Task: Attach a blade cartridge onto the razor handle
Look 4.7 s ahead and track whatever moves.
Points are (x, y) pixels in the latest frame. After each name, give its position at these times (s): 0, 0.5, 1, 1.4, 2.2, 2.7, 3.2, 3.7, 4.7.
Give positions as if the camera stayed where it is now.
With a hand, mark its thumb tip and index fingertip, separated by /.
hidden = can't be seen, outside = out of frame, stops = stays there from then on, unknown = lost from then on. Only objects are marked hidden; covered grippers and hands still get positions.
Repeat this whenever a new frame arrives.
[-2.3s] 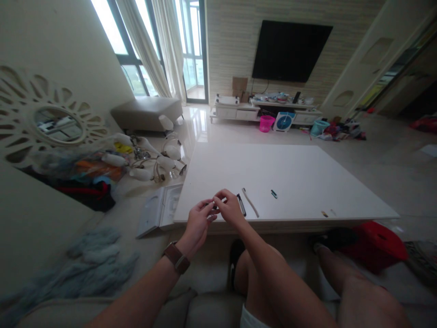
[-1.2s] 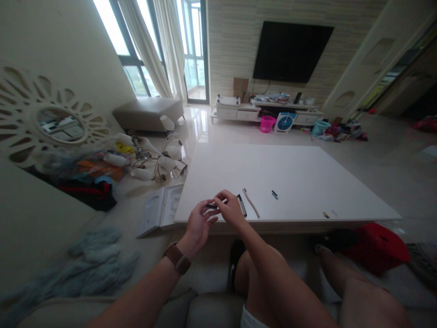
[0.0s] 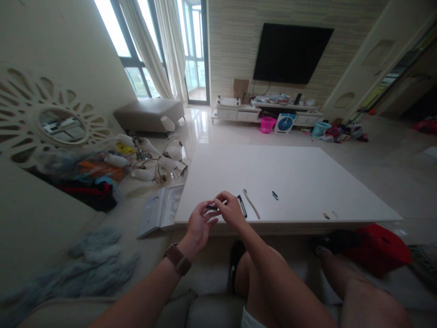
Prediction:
black razor blade cartridge: (275, 193) (275, 193) (275, 193) (275, 193) (275, 193) (275, 193) (275, 193) (275, 193) (265, 204)
right hand: (216, 201)/(215, 204) (216, 201)/(215, 204) (216, 200)/(215, 204) (215, 201)/(215, 204) (215, 201)/(215, 204) (215, 201)/(214, 205) (215, 202)/(214, 206) (226, 194)/(225, 198) (267, 207)/(265, 207)

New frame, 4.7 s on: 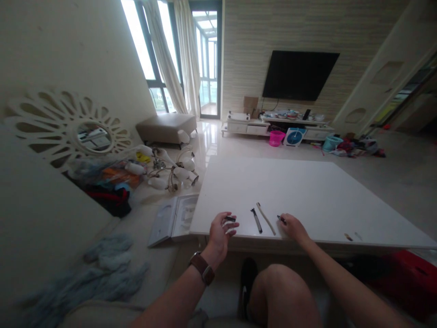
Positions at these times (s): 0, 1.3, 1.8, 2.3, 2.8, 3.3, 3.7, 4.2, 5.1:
black razor blade cartridge: (281, 219) (241, 189) (239, 205) (234, 208) (232, 209) (233, 210) (230, 216) stops
right hand: (282, 222)/(281, 222) (241, 193)/(238, 195) (240, 208)/(238, 211) (234, 211)/(231, 214) (233, 212)/(232, 216) (232, 213)/(230, 213) (229, 219)/(227, 220) stops

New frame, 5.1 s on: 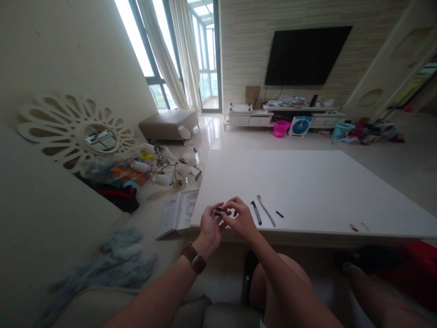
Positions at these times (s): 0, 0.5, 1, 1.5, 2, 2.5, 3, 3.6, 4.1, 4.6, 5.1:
black razor blade cartridge: (279, 214) (279, 214) (279, 214) (279, 214) (279, 214) (278, 214) (235, 177) (231, 199) (231, 201) (229, 198) (226, 200)
left hand: (218, 207)/(222, 204) (225, 212)/(222, 205) (226, 211)/(223, 205) (224, 207)/(222, 205) (220, 207)/(221, 205) (215, 205)/(218, 201) (211, 205)/(216, 198) (213, 205)/(219, 199) stops
right hand: (224, 213)/(222, 212) (228, 207)/(226, 206) (229, 207)/(227, 207) (228, 207)/(226, 208) (254, 199)/(252, 200) (279, 214)/(280, 217) (239, 176)/(239, 178) (231, 196)/(232, 194) (232, 198)/(229, 195) (227, 200)/(225, 200) (225, 205)/(227, 202)

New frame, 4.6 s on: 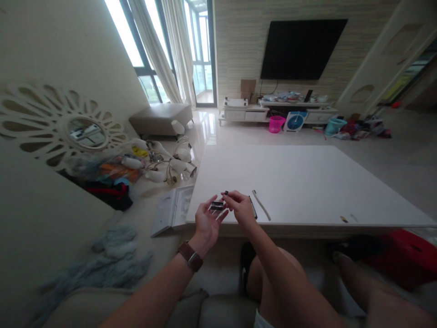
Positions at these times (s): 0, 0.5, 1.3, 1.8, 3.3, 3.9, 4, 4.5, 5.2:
black razor blade cartridge: (225, 193) (222, 196) (216, 202) (217, 203) hidden hidden hidden hidden hidden
left hand: (212, 202)/(217, 196) (211, 202)/(216, 196) (218, 206)/(216, 196) (221, 208)/(216, 196) (211, 201)/(211, 196) (210, 201)/(212, 197) (210, 201)/(212, 196) (215, 204)/(212, 196) (222, 209)/(214, 198)
right hand: (223, 196)/(221, 196) (221, 200)/(223, 198) (224, 199)/(221, 198) (226, 198)/(224, 199) (221, 204)/(219, 204) (220, 209)/(218, 209) (219, 210)/(217, 210) (223, 205)/(220, 205) (226, 202)/(223, 202)

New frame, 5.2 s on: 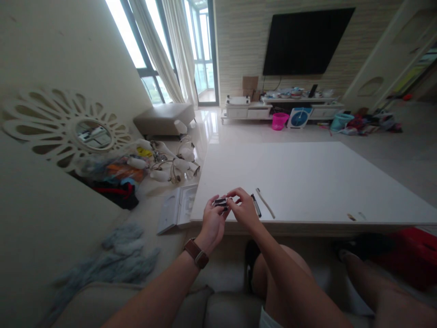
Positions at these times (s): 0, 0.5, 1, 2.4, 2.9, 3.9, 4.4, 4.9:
left hand: (226, 207)/(218, 196) (224, 205)/(218, 195) (212, 199)/(216, 198) (213, 201)/(215, 199) stops
right hand: (230, 200)/(226, 200) (227, 204)/(222, 201) (222, 214)/(217, 200) stops

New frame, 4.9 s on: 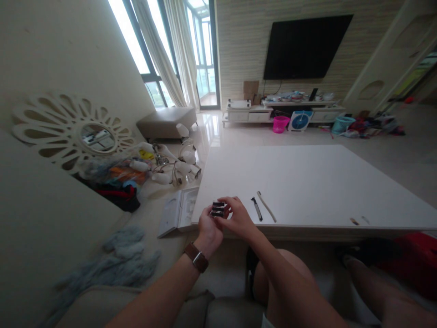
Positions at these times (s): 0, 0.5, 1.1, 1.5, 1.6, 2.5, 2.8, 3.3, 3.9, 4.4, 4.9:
clear razor cartridge case: (218, 210) (219, 205) (224, 203) (222, 202) (222, 202) (221, 201) (221, 201) (221, 201) (221, 201) (221, 201) (225, 200)
right hand: (220, 219)/(217, 202) (218, 213)/(218, 197) (223, 212)/(223, 194) (221, 210)/(222, 192) (222, 210)/(222, 192) (219, 211)/(222, 189) (219, 211)/(222, 189) (219, 211)/(222, 189) (219, 211)/(222, 189) (219, 211)/(222, 189) (222, 207)/(224, 190)

